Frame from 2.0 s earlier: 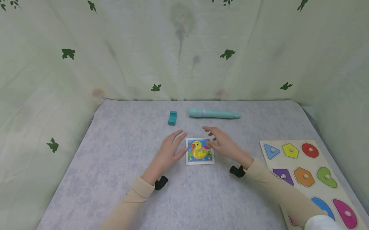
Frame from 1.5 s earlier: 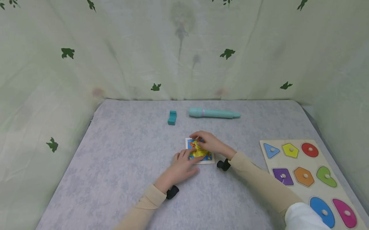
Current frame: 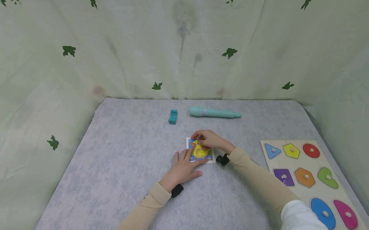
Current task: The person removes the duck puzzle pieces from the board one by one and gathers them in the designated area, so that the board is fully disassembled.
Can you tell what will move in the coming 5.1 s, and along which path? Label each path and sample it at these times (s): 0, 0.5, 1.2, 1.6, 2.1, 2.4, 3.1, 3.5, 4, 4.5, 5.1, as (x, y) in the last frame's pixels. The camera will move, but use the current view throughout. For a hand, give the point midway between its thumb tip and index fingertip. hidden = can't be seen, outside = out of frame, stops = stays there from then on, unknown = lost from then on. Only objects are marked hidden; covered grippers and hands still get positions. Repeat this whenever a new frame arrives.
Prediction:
blue puzzle piece with orange duck beak: (192, 143) (192, 143) (192, 143) (192, 142) (196, 138) (218, 135) (220, 138) stops
right hand: (190, 140) (189, 140) (190, 142) (189, 140) (191, 135) (212, 131) (215, 135) (215, 135) (199, 140) (194, 144) (195, 144)

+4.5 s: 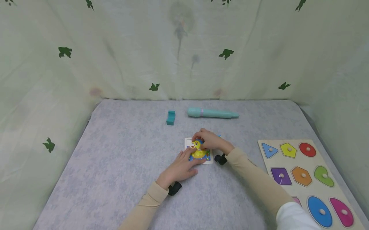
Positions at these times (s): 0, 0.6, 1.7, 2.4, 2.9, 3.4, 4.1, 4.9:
puzzle piece with duck head: (198, 144) (198, 144) (208, 137) (226, 138) (225, 138) (228, 138) stops
blue and green corner puzzle piece: (205, 143) (205, 143) (205, 143) (205, 143) (205, 143) (206, 144) (207, 143) (215, 137)
right hand: (192, 144) (193, 145) (204, 134) (222, 135) (219, 136) (200, 144) (200, 146) (208, 134)

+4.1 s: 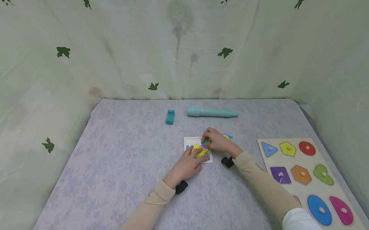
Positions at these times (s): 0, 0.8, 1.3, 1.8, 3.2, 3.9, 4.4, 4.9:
blue and green corner puzzle piece: (206, 142) (214, 136) (239, 135) (236, 137) stops
pink and yellow duck tail puzzle piece: (206, 149) (206, 149) (206, 149) (206, 149) (205, 148) (215, 146) (238, 146) (237, 146)
right hand: (199, 145) (207, 134) (232, 133) (230, 135) (201, 148) (209, 143) (231, 143) (231, 144)

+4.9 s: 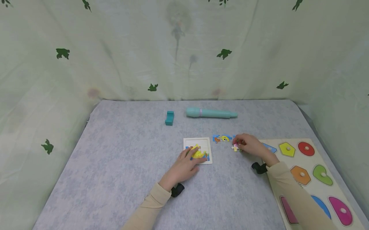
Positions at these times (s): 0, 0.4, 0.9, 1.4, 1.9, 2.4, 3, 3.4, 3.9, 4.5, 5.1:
yellow duck body puzzle piece: (198, 151) (198, 151) (198, 151) (196, 151) (197, 150) (202, 146) (227, 148) stops
left hand: (197, 163) (197, 163) (192, 163) (190, 164) (190, 163) (191, 163) (191, 163) (191, 163) (190, 164) (184, 164) (184, 164)
right hand: (230, 145) (230, 146) (211, 146) (194, 149) (192, 147) (197, 142) (221, 143) (221, 143) (221, 143) (193, 148) (188, 149)

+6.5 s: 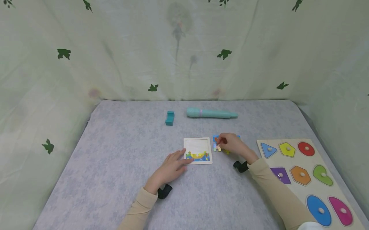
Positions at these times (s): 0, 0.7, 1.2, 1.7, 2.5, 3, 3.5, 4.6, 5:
blue pond corner puzzle piece: (206, 157) (206, 157) (205, 157) (205, 157) (239, 158) (238, 159) hidden (239, 159) (239, 159)
yellow and blue duck belly puzzle piece: (198, 158) (198, 158) (198, 158) (198, 158) (198, 158) (198, 158) (198, 158) (197, 157) (217, 154)
left hand: (184, 163) (186, 163) (192, 165) (192, 165) unknown
right hand: (213, 145) (207, 148) (200, 155) (200, 155) (232, 153) (234, 154) (212, 153) (194, 153) (211, 149)

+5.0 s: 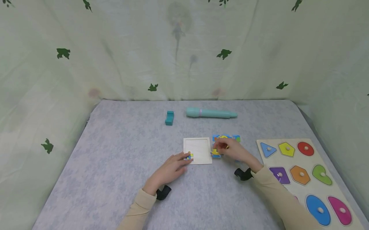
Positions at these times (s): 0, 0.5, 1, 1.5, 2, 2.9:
yellow and blue duck belly puzzle piece: (216, 154) (227, 157) stops
blue and green pond corner puzzle piece: (190, 157) (190, 157) (190, 157) (189, 157) (190, 156) (217, 156)
right hand: (210, 149) (222, 154) (217, 154) (188, 155) (187, 154) (212, 150)

